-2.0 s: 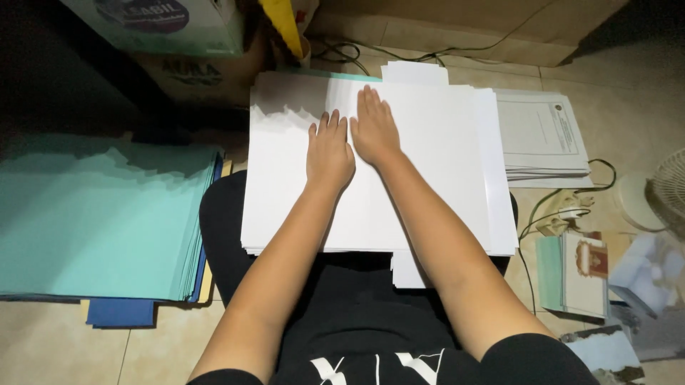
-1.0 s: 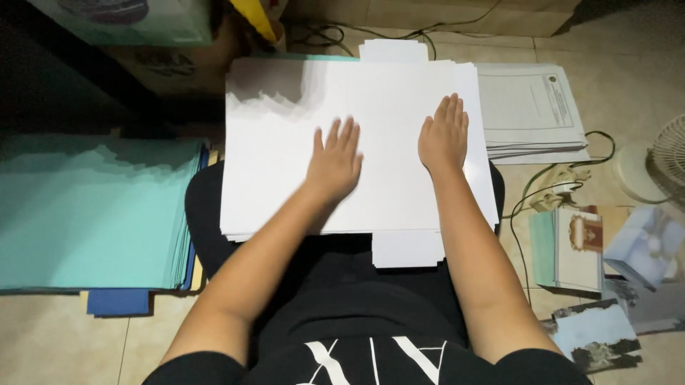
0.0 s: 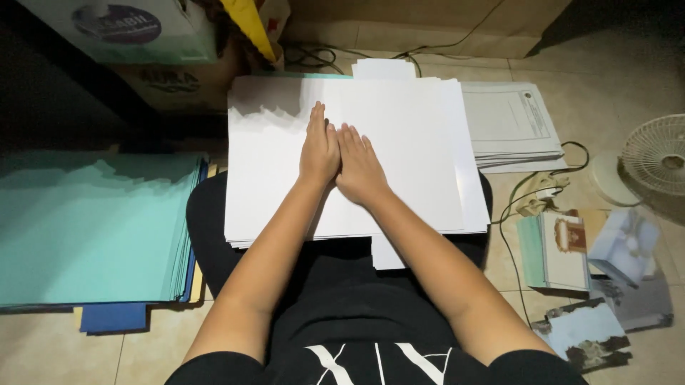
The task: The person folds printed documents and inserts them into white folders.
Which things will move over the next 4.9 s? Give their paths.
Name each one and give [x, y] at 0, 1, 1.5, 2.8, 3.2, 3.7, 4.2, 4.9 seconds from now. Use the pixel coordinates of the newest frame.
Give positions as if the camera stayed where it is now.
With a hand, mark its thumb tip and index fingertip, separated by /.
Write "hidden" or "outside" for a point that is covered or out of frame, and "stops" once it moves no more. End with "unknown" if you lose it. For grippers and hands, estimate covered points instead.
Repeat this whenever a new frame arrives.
left hand: [328, 127]/[322, 107] [340, 139]/[340, 121] [333, 134]/[331, 113] [363, 106]/[348, 83] [361, 139]/[352, 117] [338, 134]/[330, 115] [340, 144]/[337, 124] [336, 141]/[336, 122]
right hand: [339, 167]/[339, 131] [404, 153]/[424, 132] [343, 117]/[341, 90] [425, 127]/[446, 108] [424, 129]/[444, 114] [341, 153]/[344, 126] [385, 100]/[407, 79] [362, 155]/[377, 127]

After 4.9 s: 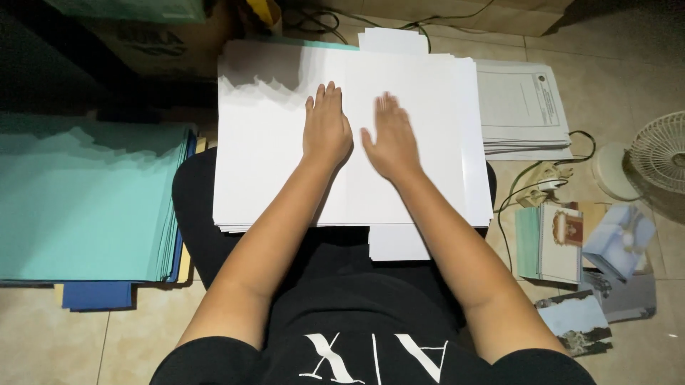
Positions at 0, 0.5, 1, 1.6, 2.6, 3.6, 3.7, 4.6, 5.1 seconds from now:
left hand: [335, 113]/[336, 92] [340, 102]/[336, 89] [338, 104]/[336, 88] [353, 117]/[348, 95] [362, 65]/[347, 43] [327, 95]/[322, 74] [327, 107]/[331, 82] [368, 187]/[371, 157] [384, 99]/[365, 67]
right hand: [363, 130]/[380, 100] [341, 97]/[343, 72] [344, 106]/[348, 82] [424, 99]/[448, 85] [423, 102]/[449, 84] [327, 87]/[341, 56] [339, 69]/[363, 41] [423, 105]/[449, 89] [428, 161]/[453, 136]

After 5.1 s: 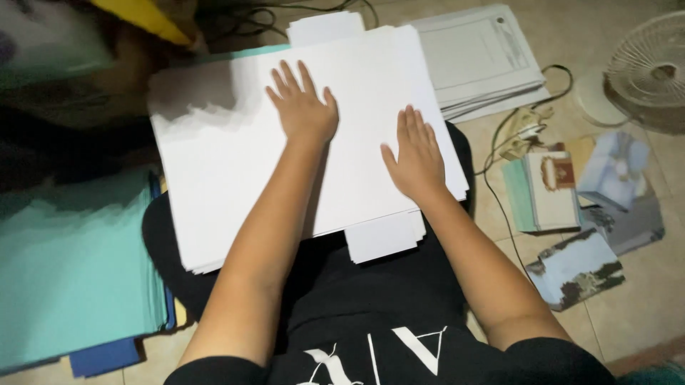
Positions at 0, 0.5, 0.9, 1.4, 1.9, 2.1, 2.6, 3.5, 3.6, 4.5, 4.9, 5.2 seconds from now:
printed document sheet: [476, 56] [476, 56] [474, 51] [459, 41] [415, 42] [367, 111] [378, 121] [366, 124] [367, 125] hidden hidden hidden
white paper folder: [302, 141] [302, 141] [302, 141] [302, 141] [302, 141] [302, 141] [302, 141] [302, 142] [302, 144] [247, 141] [243, 154] [236, 158]
left hand: [325, 92]/[297, 63] [321, 88]/[295, 61] [324, 86]/[297, 64] [322, 92]/[296, 64] [285, 88]/[322, 82] [317, 146]/[320, 139] [297, 146]/[291, 120] [316, 168]/[300, 122] [317, 169]/[300, 122] [133, 133]/[172, 102] [282, 123]/[269, 102] [279, 126]/[270, 102]
right hand: [386, 146]/[405, 113] [451, 89]/[447, 90] [431, 96]/[447, 81] [478, 66]/[469, 61] [455, 148]/[445, 136] [454, 187]/[447, 159] [446, 161]/[452, 129] [440, 168]/[439, 138] [441, 166]/[439, 136] [314, 190]/[306, 153] [313, 185]/[303, 156] [301, 124]/[291, 98]

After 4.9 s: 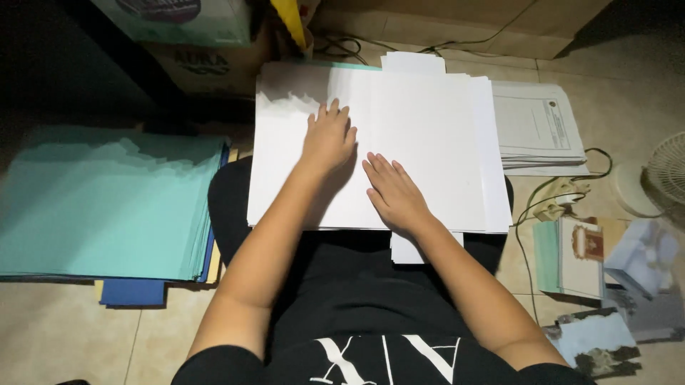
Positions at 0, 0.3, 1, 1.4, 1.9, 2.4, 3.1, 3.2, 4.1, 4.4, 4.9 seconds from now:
left hand: [354, 130]/[346, 110] [353, 131]/[348, 110] [351, 132]/[346, 111] [350, 129]/[347, 110] [346, 128]/[344, 109] [343, 127]/[343, 109] [340, 129]/[340, 110] [341, 129]/[340, 110] [365, 156]/[358, 130] [384, 171]/[381, 144] [377, 110]/[370, 87]
right hand: [367, 190]/[363, 163] [371, 135]/[367, 111] [370, 167]/[364, 141] [363, 95]/[362, 72] [358, 198]/[367, 167] [354, 93]/[365, 72] [351, 202]/[364, 171] [351, 189]/[363, 158] [440, 124]/[460, 111] stops

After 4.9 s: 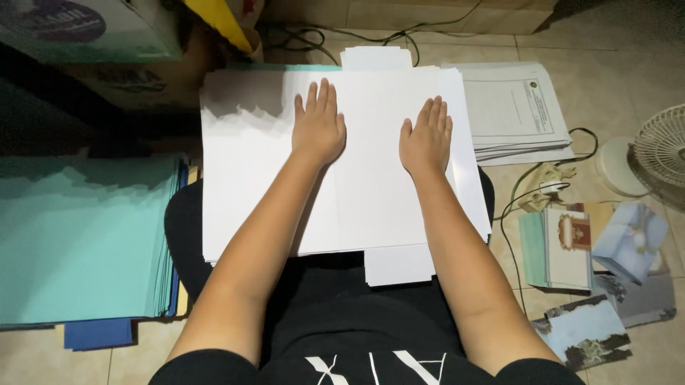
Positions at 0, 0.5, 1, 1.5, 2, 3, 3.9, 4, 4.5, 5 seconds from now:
left hand: [339, 114]/[330, 88] [312, 135]/[310, 112] [312, 135]/[311, 119] [326, 146]/[320, 123] [354, 139]/[340, 109] [351, 155]/[341, 127] [319, 136]/[319, 112] [315, 139]/[314, 113] [312, 138]/[309, 116] [310, 141]/[310, 118]
right hand: [408, 121]/[430, 104] [334, 162]/[346, 130] [315, 101]/[329, 74] [410, 124]/[434, 107] [409, 122]/[433, 105] [407, 122]/[429, 106] [357, 155]/[375, 125] [337, 164]/[350, 132] [316, 114]/[319, 83] [391, 108]/[407, 85]

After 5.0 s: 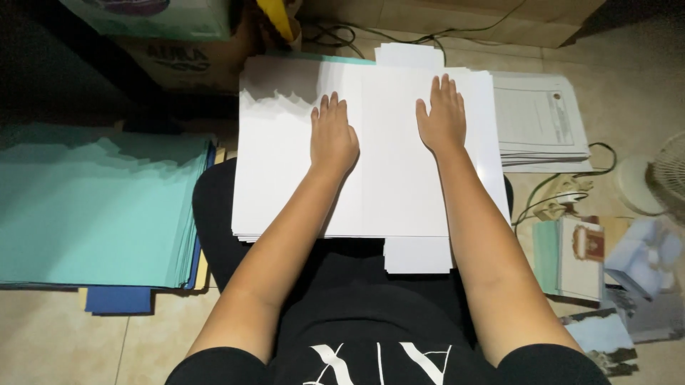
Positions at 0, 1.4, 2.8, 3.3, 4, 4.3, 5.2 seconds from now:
right hand: [419, 101]/[437, 81] [433, 94]/[461, 76] stops

